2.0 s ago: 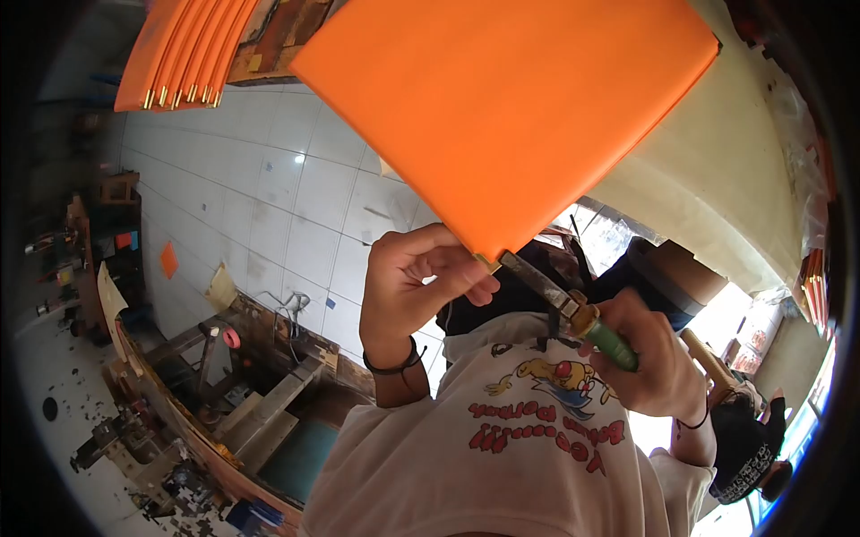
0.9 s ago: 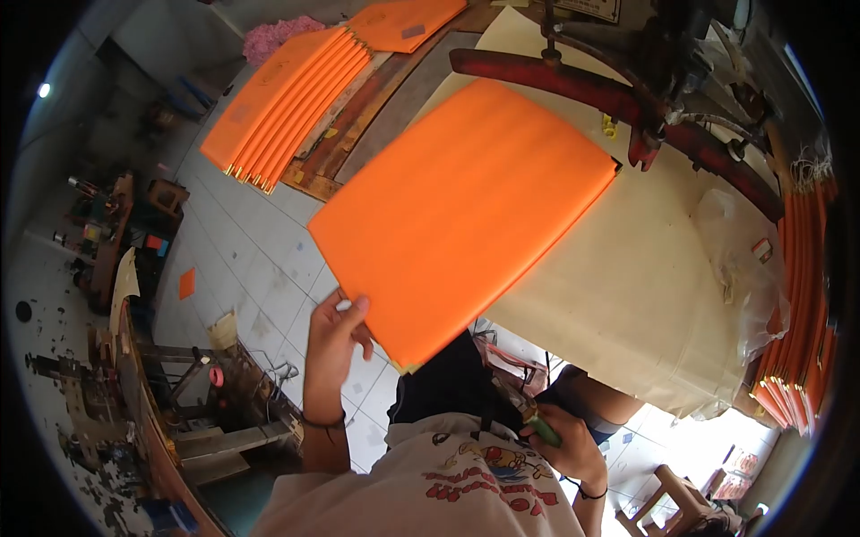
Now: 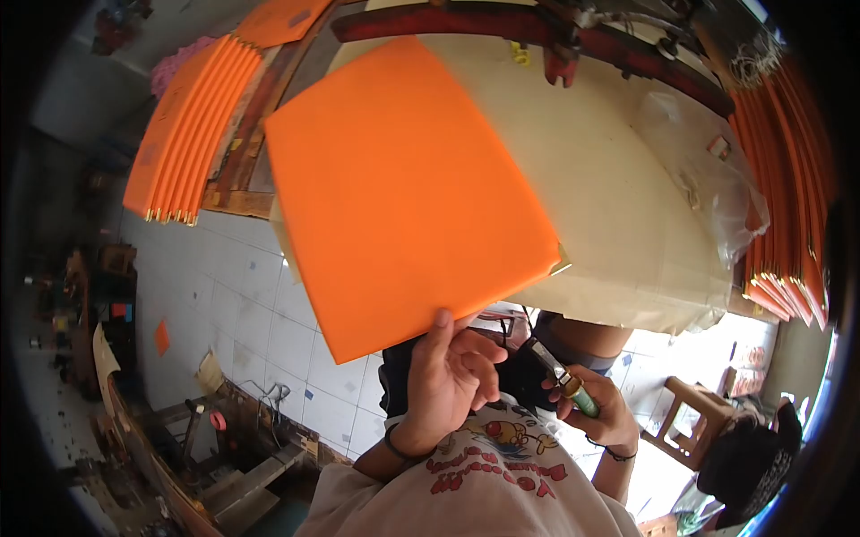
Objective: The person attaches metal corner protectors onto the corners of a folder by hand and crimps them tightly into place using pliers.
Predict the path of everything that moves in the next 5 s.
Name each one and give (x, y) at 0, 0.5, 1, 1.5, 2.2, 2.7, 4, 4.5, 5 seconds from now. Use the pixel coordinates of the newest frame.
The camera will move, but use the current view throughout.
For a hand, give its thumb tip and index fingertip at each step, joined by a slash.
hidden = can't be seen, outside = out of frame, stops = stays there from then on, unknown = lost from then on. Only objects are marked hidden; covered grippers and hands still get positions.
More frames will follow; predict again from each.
orange folder with gold corners: (403, 201) (392, 215) (386, 220) (374, 219) (372, 225) (384, 227) (382, 226) (392, 221) (392, 227)
green and yellow pliers: (564, 379) (575, 382) (576, 387) (580, 383) (576, 390) (544, 385) (541, 384) (544, 387) (547, 395)
left hand: (423, 315)/(485, 302) (420, 317)/(505, 295) (450, 288)/(535, 279) (460, 291)/(536, 282) (466, 299)/(536, 285) (469, 302)/(529, 286) (470, 308)/(526, 298) (475, 309)/(530, 300) (478, 310)/(531, 301)
right hand: (562, 417)/(557, 402) (553, 419)/(561, 414) (553, 432)/(562, 430) (556, 431)/(565, 430) (551, 439)/(556, 435) (525, 435)/(519, 411) (522, 422)/(524, 401) (519, 408)/(526, 401) (523, 440)/(521, 418)

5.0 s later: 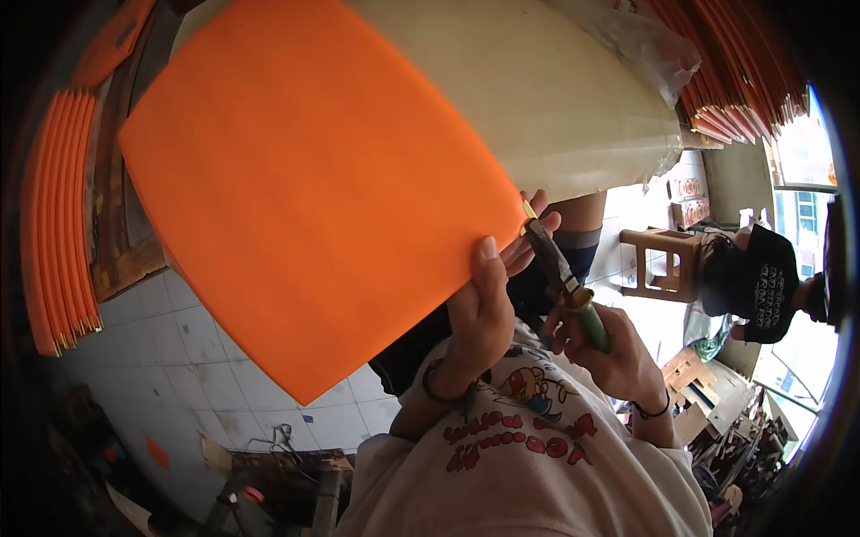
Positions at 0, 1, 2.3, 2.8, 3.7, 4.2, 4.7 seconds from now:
right hand: (574, 349)/(560, 328) (573, 350)/(549, 318) (559, 341)/(543, 328) (576, 340)/(552, 318) (579, 323)/(573, 304) (567, 318)/(566, 292) (577, 352)/(550, 319)

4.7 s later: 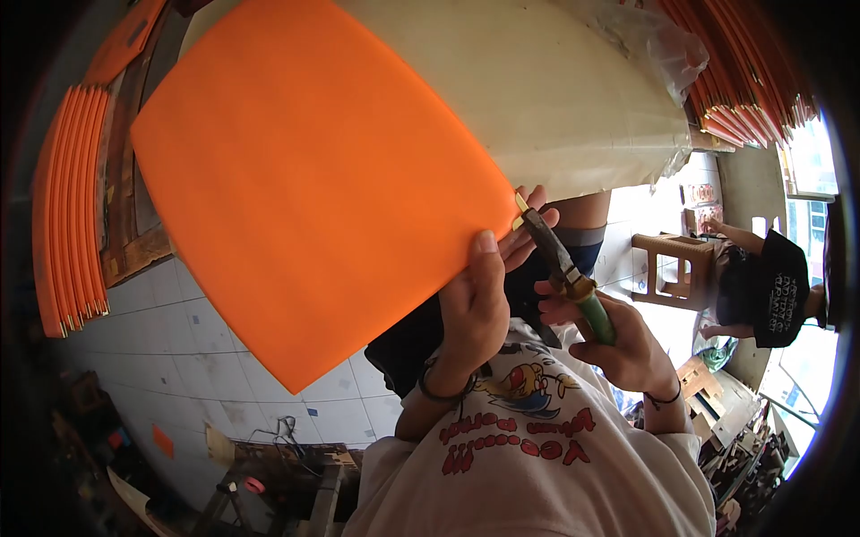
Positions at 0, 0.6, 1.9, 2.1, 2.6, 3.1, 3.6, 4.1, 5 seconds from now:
right hand: (574, 354)/(547, 319) (577, 356)/(548, 327) (559, 318)/(556, 301) (558, 313)/(559, 295) (567, 349)/(545, 322) (569, 344)/(552, 321) (545, 312)/(549, 299) (561, 351)/(535, 319) (567, 350)/(541, 327)

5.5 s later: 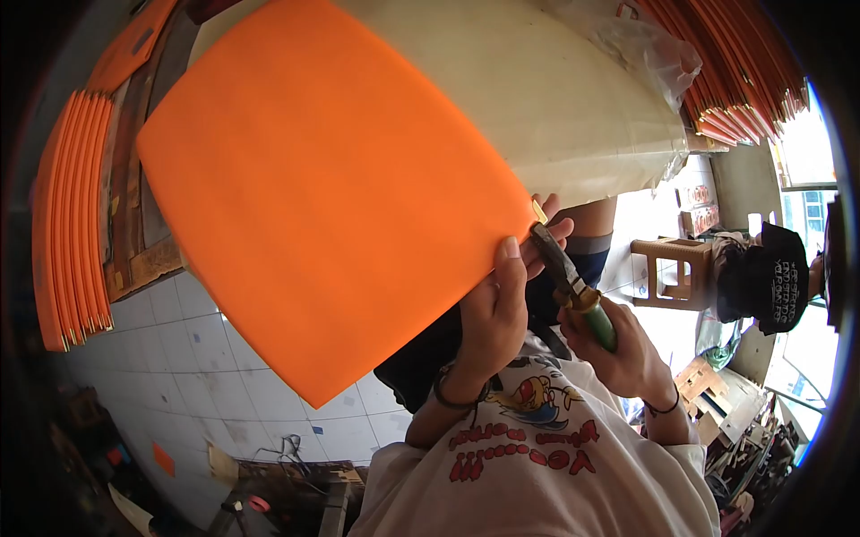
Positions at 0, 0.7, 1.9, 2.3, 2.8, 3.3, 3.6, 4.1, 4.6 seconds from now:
orange folder with gold corners: (328, 191) (341, 196) (263, 172) (268, 178) (282, 164) (278, 170) (279, 161) (305, 139) (380, 82)
green and yellow pliers: (579, 291) (572, 288) (506, 60) stops
left hand: (499, 237)/(528, 201) (505, 233)/(524, 198) (408, 227)/(468, 194) (420, 213)/(466, 198) (418, 208)/(469, 200) (417, 211)/(463, 197) (415, 216)/(470, 199) (448, 232)/(471, 200) (558, 311)/(500, 279)
right hand: (576, 334)/(567, 317) (574, 342)/(564, 329) (511, 163)/(501, 108) (495, 208)/(485, 165) (498, 205)/(490, 161) (498, 205)/(490, 161) (501, 197)/(492, 159) (509, 29)/(546, 90) (511, 42)/(545, 110)

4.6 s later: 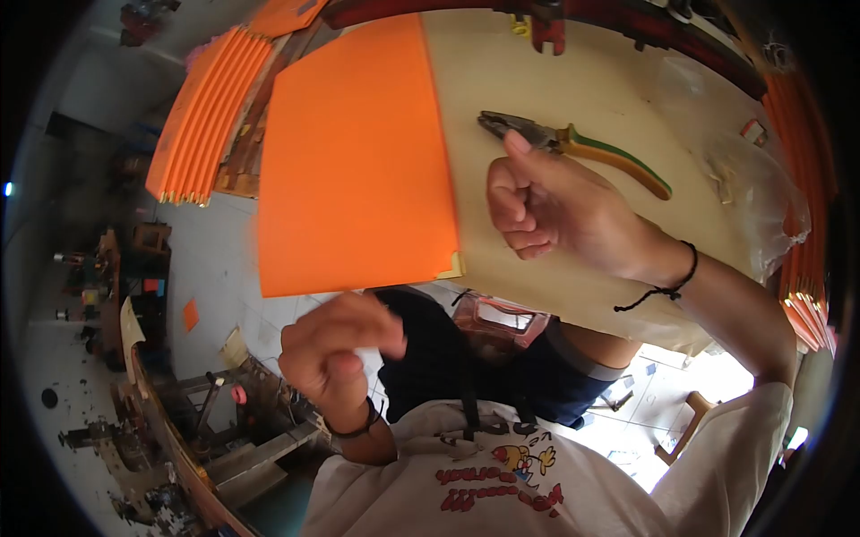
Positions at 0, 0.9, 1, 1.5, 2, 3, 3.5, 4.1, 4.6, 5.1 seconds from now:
left hand: (407, 381)/(396, 332) (448, 283)/(433, 222) (450, 282)/(433, 221) (450, 290)/(420, 214) (338, 146)/(338, 94) (359, 16)/(347, 14) outside outside outside outside
right hand: (511, 139)/(531, 218) (485, 278)/(486, 255) (486, 279)/(487, 256) (489, 294)/(496, 278) (554, 294)/(513, 244) (528, 304)/(532, 284) (515, 308)/(491, 272) (594, 102)/(490, 152) (573, 110)/(480, 174) (565, 117)/(487, 187)

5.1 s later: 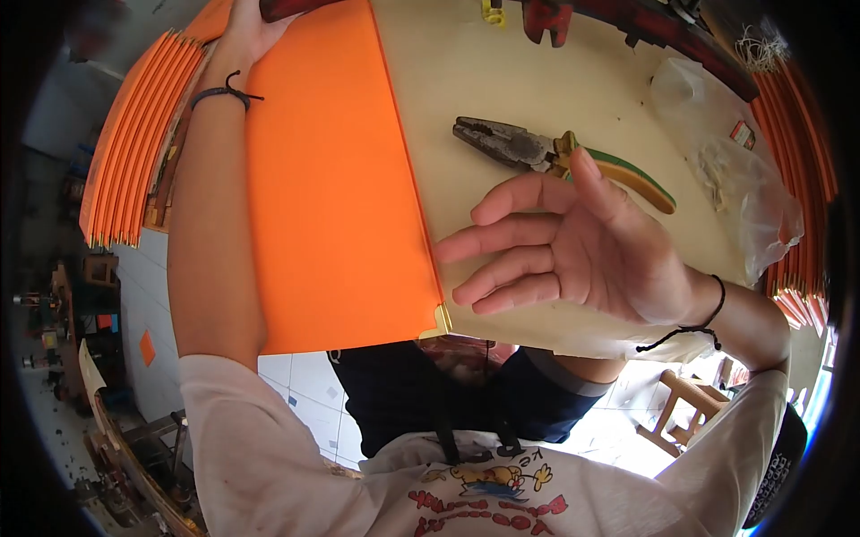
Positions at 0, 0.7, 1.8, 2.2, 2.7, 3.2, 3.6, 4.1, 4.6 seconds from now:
right hand: (585, 131)/(477, 222) (523, 313)/(469, 290) (512, 344)/(491, 365) (521, 343)/(491, 365) (521, 345)/(491, 364) (522, 343)/(491, 360) (526, 345)/(491, 365) (531, 349)/(493, 371) (522, 355)/(492, 364)

